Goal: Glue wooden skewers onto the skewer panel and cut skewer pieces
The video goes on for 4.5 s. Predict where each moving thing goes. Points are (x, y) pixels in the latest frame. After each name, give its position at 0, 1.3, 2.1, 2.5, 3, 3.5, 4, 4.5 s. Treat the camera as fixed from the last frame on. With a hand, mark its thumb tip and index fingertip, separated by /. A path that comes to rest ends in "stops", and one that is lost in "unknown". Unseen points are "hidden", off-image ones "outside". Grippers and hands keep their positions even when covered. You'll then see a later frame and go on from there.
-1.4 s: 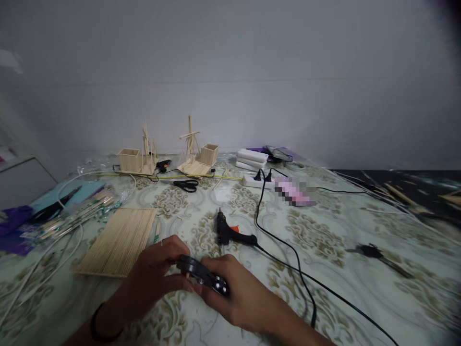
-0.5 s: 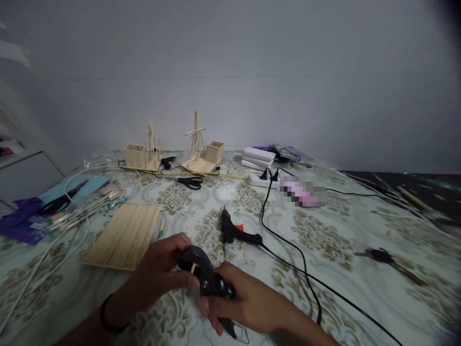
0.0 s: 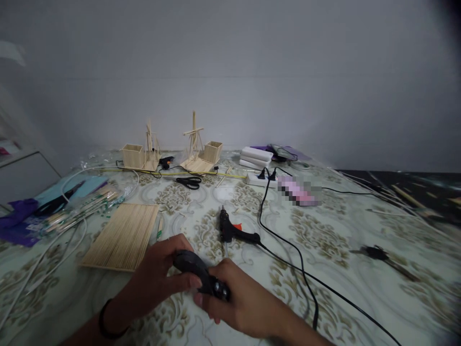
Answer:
black ratchet pipe cutter: (203, 276) (243, 232) (263, 219) (252, 226) (248, 231) (250, 226) (263, 216) (251, 223)
left hand: (203, 281)/(191, 272) (169, 238)/(172, 236) (180, 247)/(184, 248) (180, 248)/(179, 251) (176, 244)/(176, 248) (165, 228)/(167, 218) (160, 228)/(159, 214) (161, 229)/(161, 215)
right hand: (195, 305)/(210, 310) (222, 233)/(221, 250) (240, 221)/(240, 227) (239, 226)/(243, 244) (230, 233)/(236, 253) (231, 233)/(236, 246) (244, 220)/(249, 225) (237, 229)/(239, 239)

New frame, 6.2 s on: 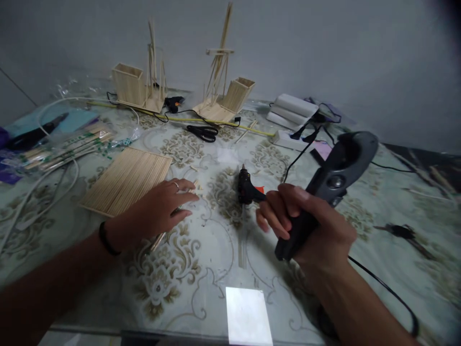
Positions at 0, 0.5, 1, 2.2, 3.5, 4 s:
black ratchet pipe cutter: (330, 188) (307, 186) (310, 185) (291, 184) (231, 235) (220, 242)
short wooden skewer piece: hidden hidden hidden hidden (207, 230) (213, 240)
left hand: (189, 208)/(198, 202) (182, 197)/(187, 194) (184, 198)/(190, 204) (184, 175)/(192, 184) (205, 230)/(192, 223) (207, 244)/(201, 202)
right hand: (296, 191)/(291, 212) (279, 204)/(265, 189) (278, 189)/(270, 196) (264, 179)/(260, 190) (242, 232)/(225, 211) (241, 239)/(226, 230)

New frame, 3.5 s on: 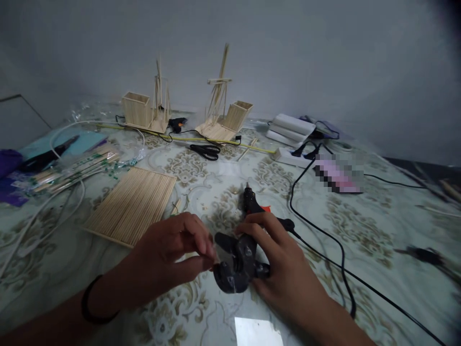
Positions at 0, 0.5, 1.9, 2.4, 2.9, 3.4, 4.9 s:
black ratchet pipe cutter: (241, 263) (229, 271) (226, 272) (225, 277) (225, 279) (227, 279) (222, 271)
short wooden skewer piece: (217, 262) (223, 273) hidden hidden hidden hidden hidden
left hand: (215, 261)/(201, 254) (217, 277)/(209, 229) (215, 281)/(224, 272) (208, 285)/(223, 276) (210, 290)/(223, 279) (211, 294)/(225, 276) (205, 273)/(219, 263)
right hand: (252, 258)/(233, 236) (251, 267)/(235, 258) (250, 276)/(239, 263) (248, 282)/(237, 266) (248, 284)/(236, 270) (241, 285)/(241, 277) (233, 278)/(245, 274)

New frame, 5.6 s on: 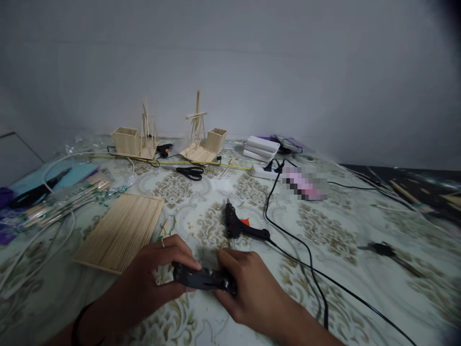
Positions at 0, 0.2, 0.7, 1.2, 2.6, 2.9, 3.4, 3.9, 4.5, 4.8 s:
black ratchet pipe cutter: (205, 279) (203, 276) (205, 281) (210, 291) (213, 297) (213, 296) (211, 295) (211, 296) (211, 291) (210, 289)
left hand: (186, 280)/(199, 273) (190, 280)/(198, 271) (184, 280)/(194, 278) (196, 288)/(199, 288) (200, 293)/(199, 281) (199, 291)/(195, 274) (195, 293)/(189, 257) (198, 301)/(188, 276) (198, 297)/(184, 255) (198, 293)/(187, 255)
right hand: (217, 291)/(225, 283) (218, 291)/(223, 281) (220, 292)/(219, 283) (221, 297)/(217, 290) (230, 297)/(212, 278) (227, 292)/(214, 275) (228, 287)/(214, 272) (228, 287)/(212, 271) (227, 283)/(213, 269) (227, 279)/(211, 263)

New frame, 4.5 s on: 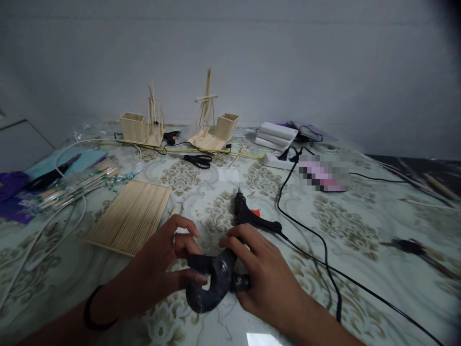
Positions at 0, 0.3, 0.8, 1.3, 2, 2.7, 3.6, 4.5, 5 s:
black ratchet pipe cutter: (219, 277) (219, 275) (217, 272) (218, 274) (218, 284) (217, 285) (216, 282) (211, 287) (212, 285)
left hand: (207, 282)/(193, 241) (207, 278)/(195, 241) (207, 275)/(199, 235) (201, 275)/(205, 246) (208, 287)/(212, 288) (204, 283)/(211, 288) (205, 283)/(212, 277) (207, 289)/(211, 285) (206, 289)/(210, 282)
right hand: (236, 270)/(222, 256) (236, 266)/(220, 250) (241, 267)/(222, 256) (241, 265)/(228, 259) (234, 278)/(225, 272) (236, 282)/(227, 275) (231, 284)/(228, 275) (224, 297)/(228, 285) (222, 296)/(229, 287)

